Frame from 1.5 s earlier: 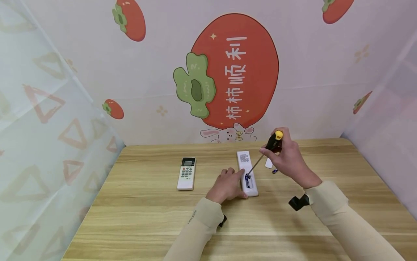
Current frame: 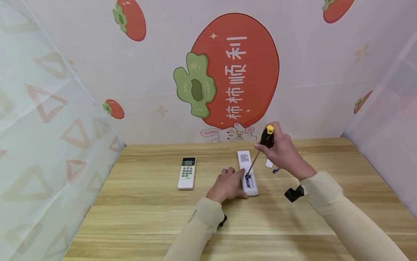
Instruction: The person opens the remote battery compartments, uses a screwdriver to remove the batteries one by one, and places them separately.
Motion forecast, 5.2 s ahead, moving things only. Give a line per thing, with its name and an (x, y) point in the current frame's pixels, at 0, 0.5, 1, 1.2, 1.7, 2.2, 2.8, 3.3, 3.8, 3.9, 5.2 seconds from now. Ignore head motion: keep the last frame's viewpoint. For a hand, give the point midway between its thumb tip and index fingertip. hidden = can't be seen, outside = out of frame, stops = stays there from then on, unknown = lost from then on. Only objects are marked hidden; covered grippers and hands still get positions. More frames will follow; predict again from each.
right hand: (258, 139) (252, 138) (253, 140) (254, 143) (253, 146) (259, 145) (262, 143) (260, 140) (254, 136) (252, 136) (244, 135)

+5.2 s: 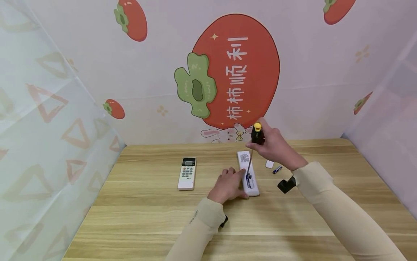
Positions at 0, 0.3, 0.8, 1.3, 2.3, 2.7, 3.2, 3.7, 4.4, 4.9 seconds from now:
black and yellow screwdriver: (253, 148) (255, 148) (259, 145) (262, 145) (274, 144) (282, 145) (292, 150) (298, 155) (305, 161) (306, 162)
right hand: (245, 135) (247, 135) (253, 134) (258, 135) (273, 133) (281, 133) (291, 135) (297, 140) (303, 147) (304, 153)

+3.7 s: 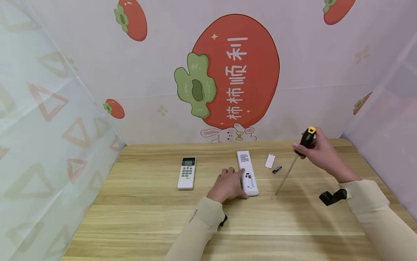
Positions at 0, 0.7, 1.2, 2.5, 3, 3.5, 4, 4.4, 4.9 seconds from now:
black and yellow screwdriver: (298, 155) (304, 161) (306, 162) (303, 165) (299, 168) (298, 169) stops
right hand: (297, 140) (302, 147) (303, 153) (300, 159) (298, 160) (297, 163) (297, 165) unknown

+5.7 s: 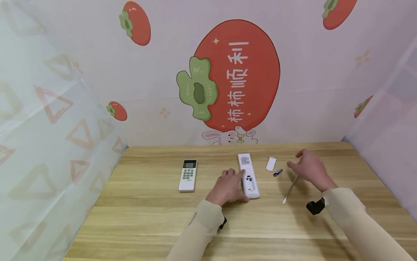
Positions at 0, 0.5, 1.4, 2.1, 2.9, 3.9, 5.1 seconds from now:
white remote with display: (188, 175) (188, 175) (189, 174) (189, 175) (191, 175) (208, 182) (221, 196)
left hand: (244, 185) (229, 178) (195, 166) (189, 176) (189, 178) (206, 184) (219, 199)
right hand: (290, 162) (278, 172) (261, 180) (258, 181) (258, 181) (257, 182) (252, 184)

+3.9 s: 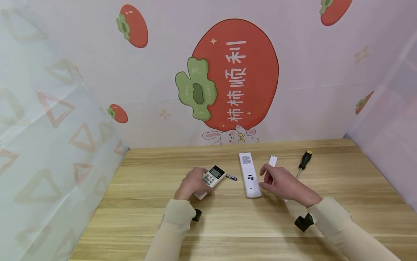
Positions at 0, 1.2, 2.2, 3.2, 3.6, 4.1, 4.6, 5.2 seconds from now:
white remote with display: (209, 182) (222, 196) stops
left hand: (207, 184) (220, 198) (221, 197) (208, 181) (203, 179) (200, 179) stops
right hand: (258, 181) (253, 183) (245, 186) (230, 196) (225, 197) stops

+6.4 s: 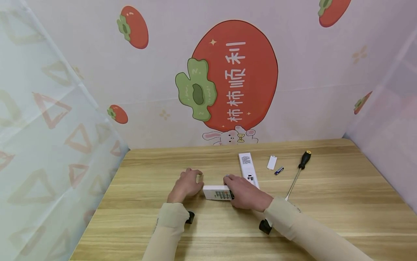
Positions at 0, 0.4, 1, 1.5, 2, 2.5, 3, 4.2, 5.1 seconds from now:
left hand: (200, 180) (200, 180) (200, 180) (200, 180) (200, 180) (200, 180) (200, 180) (225, 202) (218, 197)
right hand: (225, 196) (225, 194) (217, 198) (216, 196) (217, 197) (218, 199) (217, 202) (239, 181) (243, 178)

